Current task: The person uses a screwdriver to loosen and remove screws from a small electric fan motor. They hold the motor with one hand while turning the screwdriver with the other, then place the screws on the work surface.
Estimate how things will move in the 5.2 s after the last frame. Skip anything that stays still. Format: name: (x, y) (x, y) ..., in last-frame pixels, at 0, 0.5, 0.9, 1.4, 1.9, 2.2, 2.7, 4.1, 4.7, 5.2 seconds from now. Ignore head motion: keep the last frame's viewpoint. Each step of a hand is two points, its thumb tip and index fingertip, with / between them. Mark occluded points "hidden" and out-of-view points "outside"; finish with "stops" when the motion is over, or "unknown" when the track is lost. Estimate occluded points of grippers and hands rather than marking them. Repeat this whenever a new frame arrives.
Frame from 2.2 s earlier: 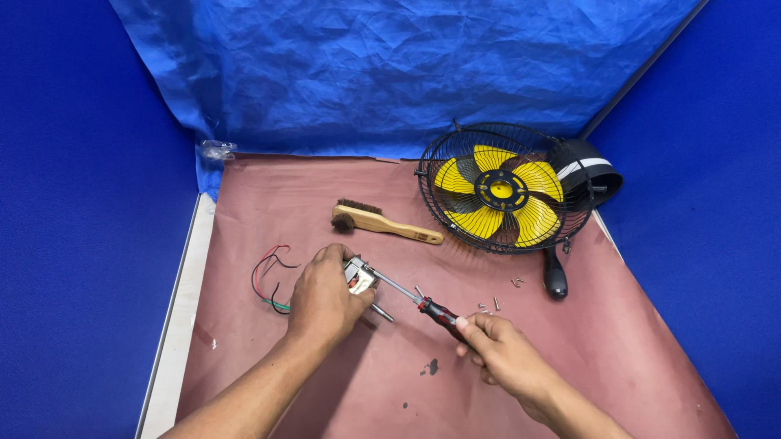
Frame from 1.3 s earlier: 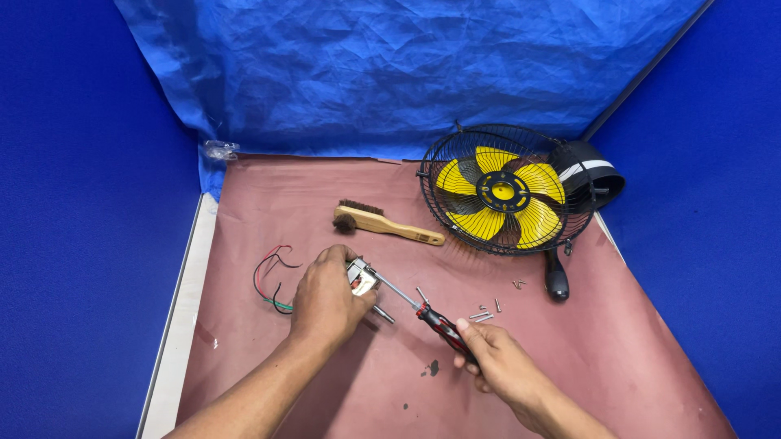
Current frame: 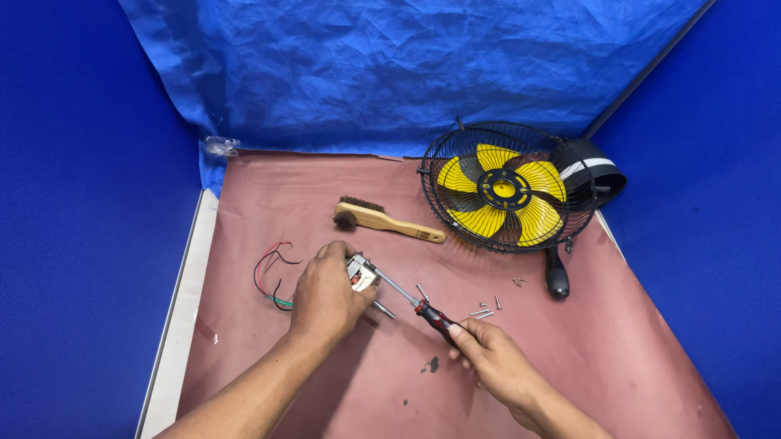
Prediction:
right hand: (452, 333)/(450, 349) (454, 331)/(453, 346) (451, 338)/(453, 351) (442, 341)/(450, 341) (439, 348)/(450, 338) (442, 347)/(448, 337) (440, 341)/(448, 335) (441, 344)/(446, 341) (439, 345)/(450, 339) (450, 330)/(453, 334)

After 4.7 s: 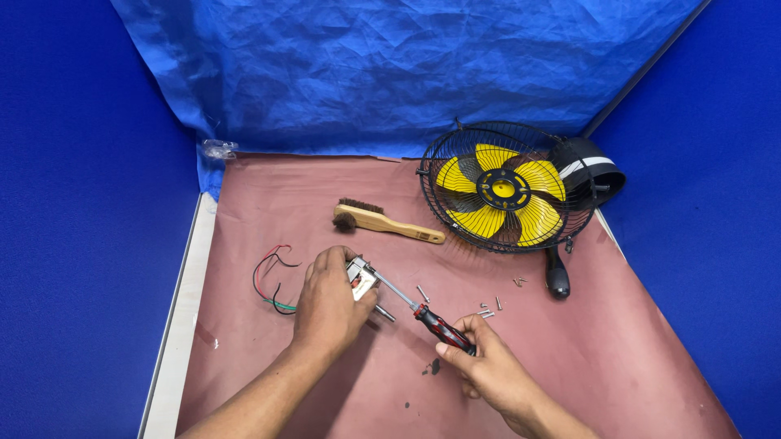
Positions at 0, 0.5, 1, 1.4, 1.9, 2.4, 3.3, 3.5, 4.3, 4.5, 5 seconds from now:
red and black screwdriver: (421, 311) (424, 306) (423, 308) (425, 307) (424, 312) (422, 313) (421, 312) (419, 312) (455, 319) (472, 297) (421, 273)
left hand: (372, 294)/(348, 257) (374, 293)/(346, 256) (373, 294)/(346, 259) (372, 292)/(347, 261) (370, 296)/(347, 262) (369, 296)/(347, 263) (368, 294)/(346, 263) (367, 292)/(345, 261) (373, 304)/(348, 256) (372, 308)/(338, 248) (373, 304)/(325, 266)
right hand: (439, 346)/(449, 341) (450, 331)/(452, 335) (455, 326)/(453, 344) (448, 337)/(453, 334) (442, 344)/(452, 341) (450, 329)/(449, 347) (445, 333)/(446, 339) (436, 340)/(441, 339) (466, 342)/(459, 351) (458, 327)/(457, 332) (428, 296)/(427, 277)

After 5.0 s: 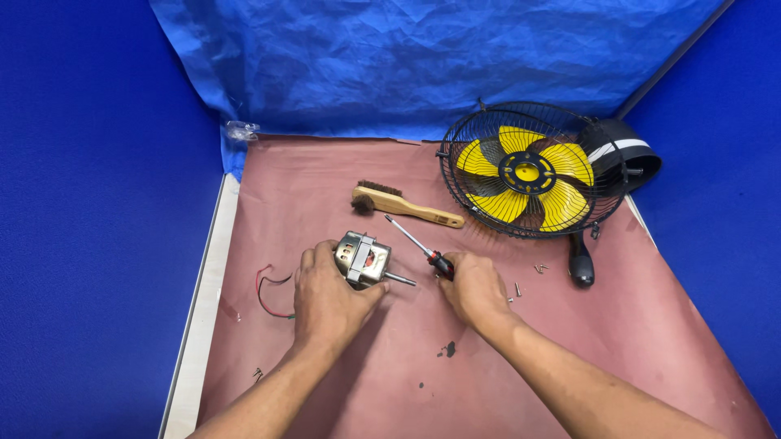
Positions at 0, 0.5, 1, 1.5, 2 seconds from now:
red and black screwdriver: (436, 259) (458, 242) (443, 268) (439, 277) (439, 275)
long silver screw: (442, 281) (448, 281) (410, 288) (401, 293) (403, 288)
left hand: (385, 288)/(337, 248) (407, 283)/(359, 231) (402, 290)/(402, 278) (395, 292)/(400, 282) (394, 294)/(397, 284)
right hand: (442, 282)/(441, 263) (448, 272)/(447, 268) (414, 285)/(418, 286) (409, 291)/(405, 295) (404, 291)/(408, 295)

